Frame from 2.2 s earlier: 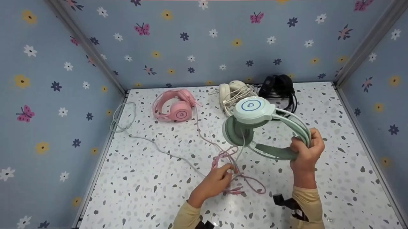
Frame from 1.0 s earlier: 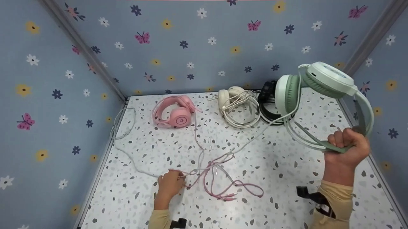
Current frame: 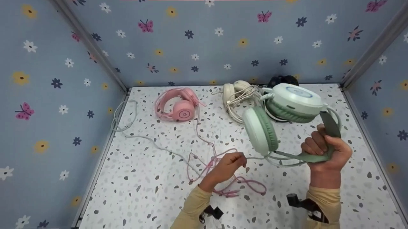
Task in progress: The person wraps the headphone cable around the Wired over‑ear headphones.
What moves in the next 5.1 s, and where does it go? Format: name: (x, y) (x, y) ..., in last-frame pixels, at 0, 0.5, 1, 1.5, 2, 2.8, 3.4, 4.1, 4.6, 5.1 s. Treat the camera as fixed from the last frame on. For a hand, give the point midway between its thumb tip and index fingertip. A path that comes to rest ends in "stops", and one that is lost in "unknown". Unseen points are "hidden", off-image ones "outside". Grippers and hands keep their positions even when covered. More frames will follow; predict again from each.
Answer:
mint green wired headphones: (288, 122) (264, 142) (253, 161) (254, 147) (260, 130) (261, 141) (254, 162) (248, 159) (248, 147) (254, 133)
left hand: (240, 161) (222, 139) (219, 124) (225, 124) (241, 154) unknown
right hand: (317, 132) (297, 137) (279, 151) (274, 138) (290, 131) (296, 138) (283, 149) (268, 149) (269, 142) (277, 136)

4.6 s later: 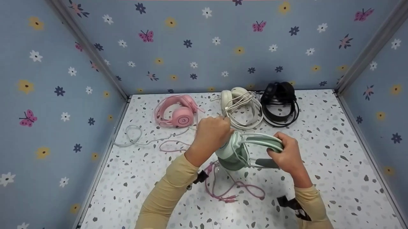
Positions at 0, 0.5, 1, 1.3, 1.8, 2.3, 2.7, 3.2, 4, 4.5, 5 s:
mint green wired headphones: (245, 150) (251, 136) (257, 124) (259, 126) (255, 139) (248, 165) (247, 164) (245, 155) (255, 131) (256, 131) (252, 152)
left hand: (224, 126) (228, 134) (241, 162) (240, 167) (231, 154) (228, 151) (217, 138) (221, 129) (233, 149) (239, 167) (229, 157)
right hand: (266, 145) (274, 139) (285, 134) (292, 136) (293, 142) (282, 149) (275, 152) (268, 145) (278, 135) (288, 138) (291, 145)

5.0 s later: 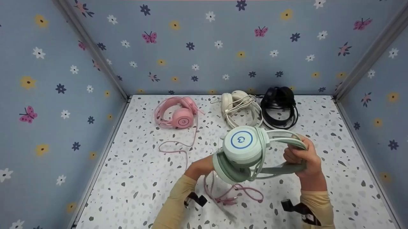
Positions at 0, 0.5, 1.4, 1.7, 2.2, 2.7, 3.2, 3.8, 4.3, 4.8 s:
mint green wired headphones: (252, 154) (250, 163) (246, 174) (245, 170) (247, 155) (248, 144) (244, 150) (238, 153) (245, 152) (259, 143)
left hand: (229, 159) (211, 155) (217, 150) (217, 144) (223, 147) (236, 165) (232, 170) (230, 156) (231, 157) (227, 164)
right hand: (291, 148) (282, 152) (269, 161) (267, 157) (266, 148) (271, 147) (270, 155) (261, 161) (270, 162) (280, 150)

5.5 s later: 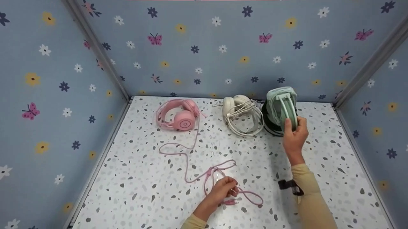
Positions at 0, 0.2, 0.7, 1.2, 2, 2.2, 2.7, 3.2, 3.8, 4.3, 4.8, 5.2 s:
mint green wired headphones: (281, 108) (278, 94) (270, 94) (266, 99) stops
pink wired headphones: (178, 115) (178, 115) (178, 115) (178, 115) (178, 115) (178, 115) (178, 115) (178, 115) (178, 115) (178, 115) (178, 124) (182, 125)
left hand: (232, 180) (234, 182) (235, 185) (237, 190) (234, 193) (230, 190) (230, 194) (213, 177) (172, 128) (165, 120) (173, 137) (174, 132)
right hand: (284, 116) (271, 106) (255, 108) (254, 118) (255, 119) (257, 128) (258, 161) (251, 176) (250, 181) (245, 187) (242, 188) (241, 188)

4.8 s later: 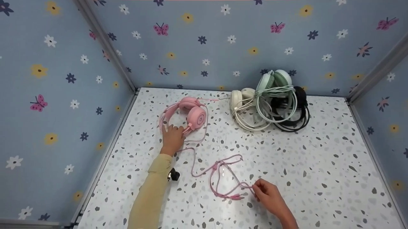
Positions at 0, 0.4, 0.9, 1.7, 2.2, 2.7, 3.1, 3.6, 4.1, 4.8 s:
pink wired headphones: (184, 118) (188, 119) (211, 128) (244, 151) (242, 150) (244, 149) (239, 146) (236, 148) (222, 147) (238, 164)
left hand: (179, 130) (180, 126) (197, 136) (224, 150) (215, 153) (211, 153) (205, 146) (205, 149) (197, 146) (204, 150)
right hand: (247, 184) (247, 183) (242, 159) (261, 143) (261, 144) (263, 147) (245, 158) (250, 159) (273, 166) (274, 145)

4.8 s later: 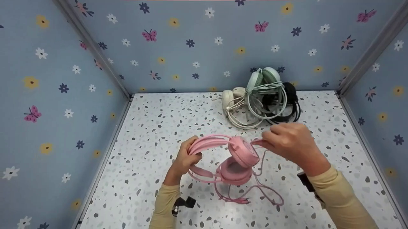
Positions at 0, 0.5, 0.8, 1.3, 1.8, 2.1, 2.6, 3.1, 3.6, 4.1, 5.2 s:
pink wired headphones: (226, 160) (205, 133) (211, 128) (222, 143) (221, 143) (218, 138) (222, 145) (226, 161) (228, 178) (227, 164) (219, 139)
left hand: (196, 149) (178, 139) (179, 139) (199, 144) (198, 145) (191, 145) (186, 145) (188, 156) (200, 162) (207, 154) (183, 142)
right hand: (259, 139) (263, 144) (239, 160) (228, 160) (228, 147) (224, 163) (240, 158) (244, 158) (252, 140) (257, 125) (242, 182)

